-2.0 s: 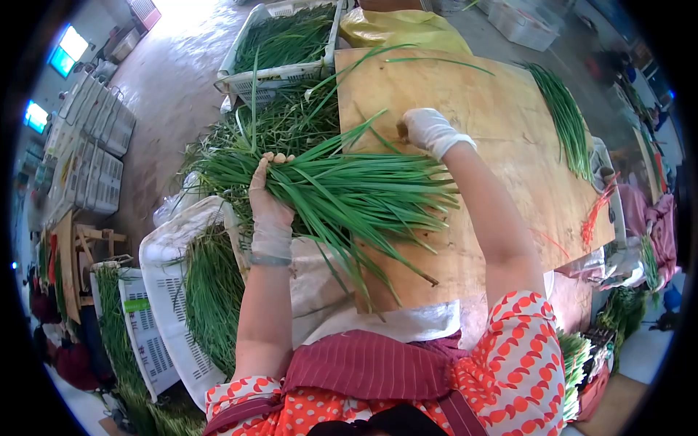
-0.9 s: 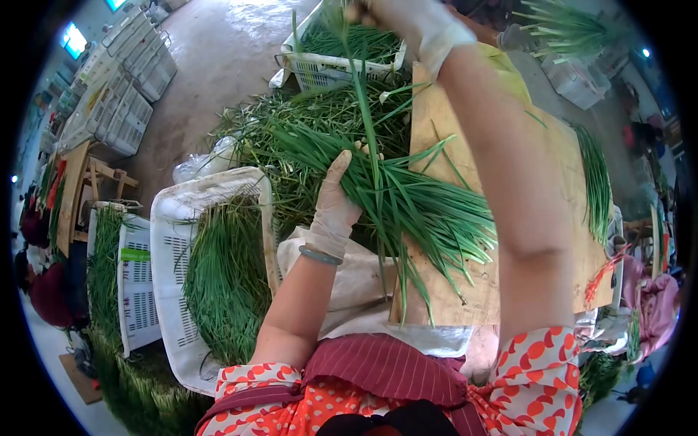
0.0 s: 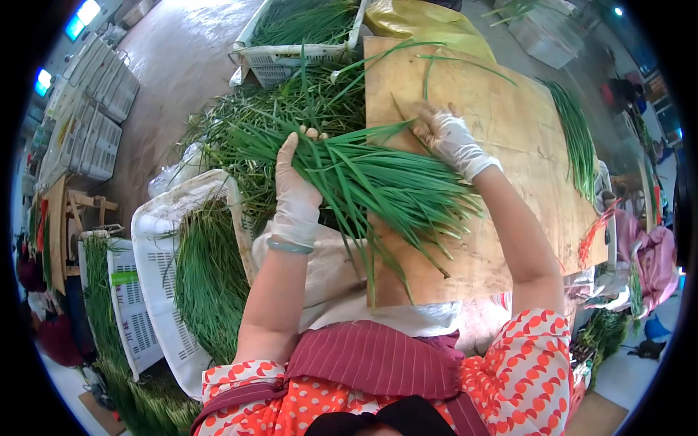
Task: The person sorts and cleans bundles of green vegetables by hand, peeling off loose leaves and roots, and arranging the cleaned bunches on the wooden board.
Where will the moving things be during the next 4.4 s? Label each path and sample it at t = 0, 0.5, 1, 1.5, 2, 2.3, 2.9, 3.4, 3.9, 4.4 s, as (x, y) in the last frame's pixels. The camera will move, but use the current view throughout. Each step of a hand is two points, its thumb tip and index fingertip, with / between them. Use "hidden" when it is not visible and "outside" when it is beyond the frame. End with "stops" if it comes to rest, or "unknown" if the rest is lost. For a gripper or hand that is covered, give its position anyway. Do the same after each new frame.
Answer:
bunch of trimmed green chives: (360, 177) (346, 204) (366, 188) (462, 130) (443, 152) (418, 160) (316, 167) (417, 135) (441, 174) (443, 179)
left hand: (292, 136)/(302, 130) (264, 168)/(274, 161) (279, 134)/(289, 130) (441, 45)/(447, 52) (402, 171)/(367, 145) (383, 193)/(365, 164) (321, 188)/(321, 175) (400, 187)/(405, 181) (401, 196)/(413, 197) (390, 209)/(396, 211)
right hand: (415, 128)/(417, 105) (419, 72)/(413, 59) (427, 165)/(417, 157) (492, 196)/(480, 179) (471, 185)/(493, 171) (426, 213)/(453, 183) (333, 187)/(358, 155) (442, 192)/(446, 177) (450, 229)/(472, 197) (409, 253)/(418, 239)

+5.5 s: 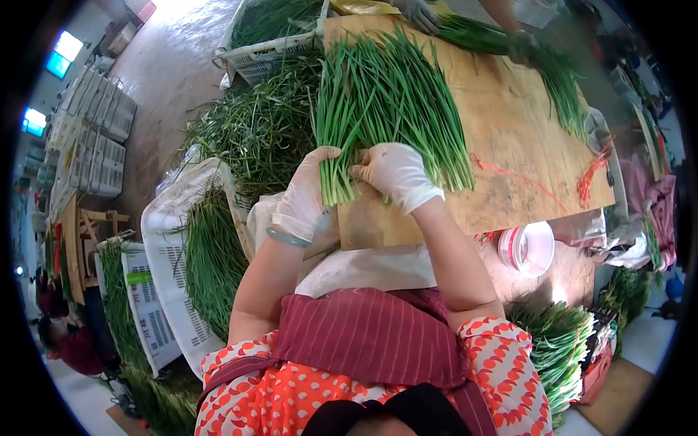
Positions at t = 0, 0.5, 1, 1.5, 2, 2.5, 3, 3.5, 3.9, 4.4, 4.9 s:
bunch of trimmed green chives: (384, 109) (385, 110) (368, 124) (372, 125) (369, 130) (365, 130) (366, 128) (366, 133) (367, 135) (368, 133) (325, 127)
left hand: (334, 152)/(350, 152) (348, 154)/(350, 149) (360, 164)/(343, 142) (351, 167)/(338, 147) (342, 168)/(336, 153) (340, 169)/(333, 154) (341, 169)/(336, 153) (338, 167)/(339, 160) (338, 168)/(337, 161) (341, 171)/(337, 158) (326, 163)/(333, 157)
right hand: (356, 167)/(374, 171) (432, 131)/(459, 122) (413, 151)/(431, 120) (412, 140)/(421, 112) (386, 34)/(396, 32) (372, 48)/(379, 44) (427, 142)/(447, 136) (437, 179)/(449, 159) (441, 189)/(445, 174) (415, 179)/(421, 176) (331, 160)/(363, 138)

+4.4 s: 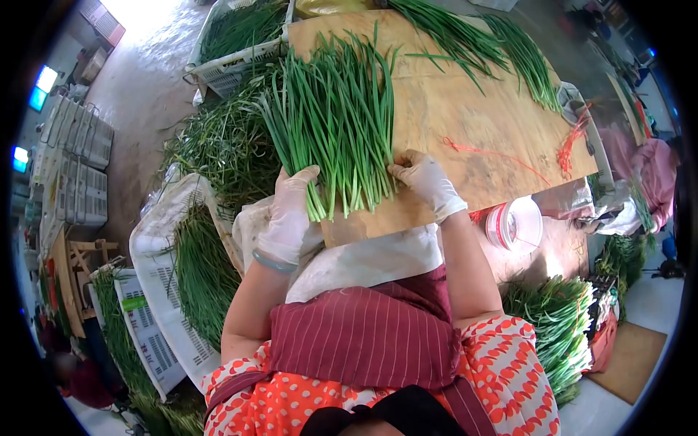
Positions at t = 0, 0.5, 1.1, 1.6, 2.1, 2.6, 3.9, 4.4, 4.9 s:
bunch of trimmed green chives: (338, 129) (295, 128) (309, 135) (365, 130) (361, 123) (361, 130) (361, 130) (344, 128) (293, 136)
left hand: (315, 169)/(310, 157) (299, 162)/(306, 156) (330, 165)/(309, 140) (349, 162)/(327, 133) (361, 160)/(343, 126) (355, 177)/(332, 141) (328, 160)/(319, 124) (334, 159)/(320, 145) (290, 152)/(298, 154)
right hand: (389, 169)/(396, 166) (304, 159)/(334, 135) (332, 165)/(337, 150) (407, 150)/(420, 127) (387, 148)/(392, 141) (401, 131)/(399, 129) (390, 180)/(400, 175) (350, 165)/(390, 125) (299, 154)/(305, 144)

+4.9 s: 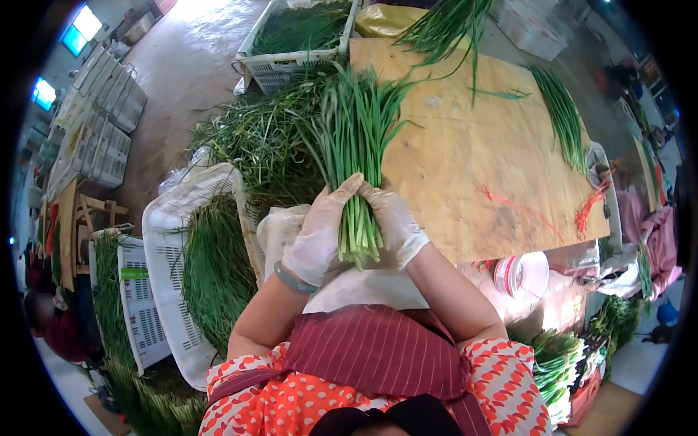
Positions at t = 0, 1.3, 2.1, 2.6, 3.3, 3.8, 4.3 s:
bunch of trimmed green chives: (356, 158) (404, 173) (415, 102) (420, 101) (405, 142) (411, 148) (417, 156)
left hand: (356, 176)/(360, 178) (389, 196)/(390, 184) (422, 137)/(405, 101) (434, 157)/(413, 114) (412, 153)/(396, 132) (417, 177)/(377, 136) unknown
right hand: (358, 177)/(361, 167) (445, 203)/(464, 183) (397, 151)/(432, 103) (405, 158)/(427, 116) (411, 174)/(441, 143) (442, 200)/(458, 168) (437, 211)/(436, 205)

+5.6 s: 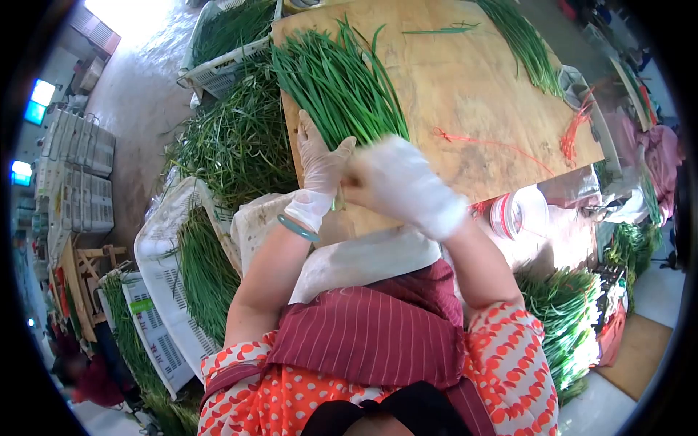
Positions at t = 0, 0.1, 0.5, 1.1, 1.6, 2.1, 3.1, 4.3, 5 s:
bunch of trimmed green chives: (344, 96) (344, 96) (349, 110) (302, 107) (250, 46) (389, 2) (484, 50) (480, 104) (476, 101)
left hand: (331, 141)/(312, 118) (320, 136)/(315, 117) (328, 122)/(307, 100) (310, 109)/(309, 104) (345, 118)/(323, 77) (457, 68)/(443, 50) (519, 132)/(512, 109) (476, 180)/(481, 151) (478, 163)/(473, 140)
right hand: (347, 186)/(352, 182) (282, 158)/(264, 140) (410, 97)/(417, 87) (310, 158)/(336, 103) (317, 129)/(340, 70) (406, 96)/(428, 65) (500, 105)/(518, 70) (504, 171)/(529, 137) (502, 168)/(536, 129)

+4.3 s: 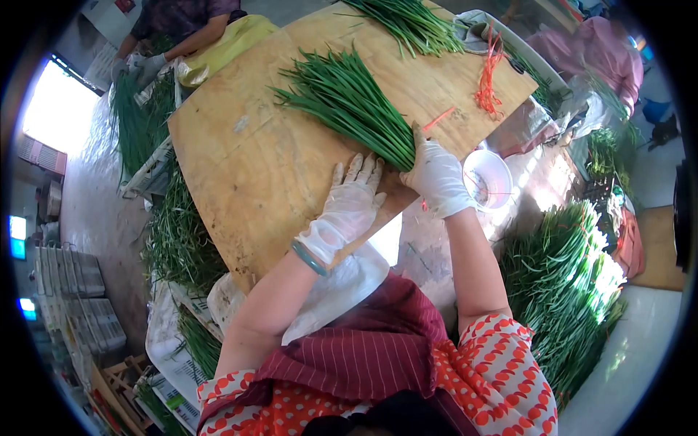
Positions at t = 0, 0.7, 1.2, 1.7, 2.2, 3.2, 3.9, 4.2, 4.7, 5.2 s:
bunch of trimmed green chives: (362, 111) (355, 112) (334, 99) stops
bunch of untrimmed chives with muddy ends: hidden hidden hidden hidden hidden (209, 354) (203, 354) (200, 352) (195, 360) (189, 366)
left hand: (382, 197)/(376, 163) (364, 186)/(355, 161) (194, 287)/(186, 268) (240, 406)/(239, 402) (273, 416)/(273, 417) (198, 344)/(186, 349) (197, 349)/(190, 351) (197, 350)/(191, 352) (199, 368)/(188, 366) (197, 364)/(174, 375)
right hand: (407, 174)/(420, 122) (393, 177)/(422, 110) (338, 230)/(332, 201) (175, 241)/(172, 232) (203, 358)/(201, 354) (199, 365)/(182, 357) (199, 366)/(187, 358) (200, 364)/(189, 356) (164, 333)/(179, 340) (160, 347)/(174, 360)

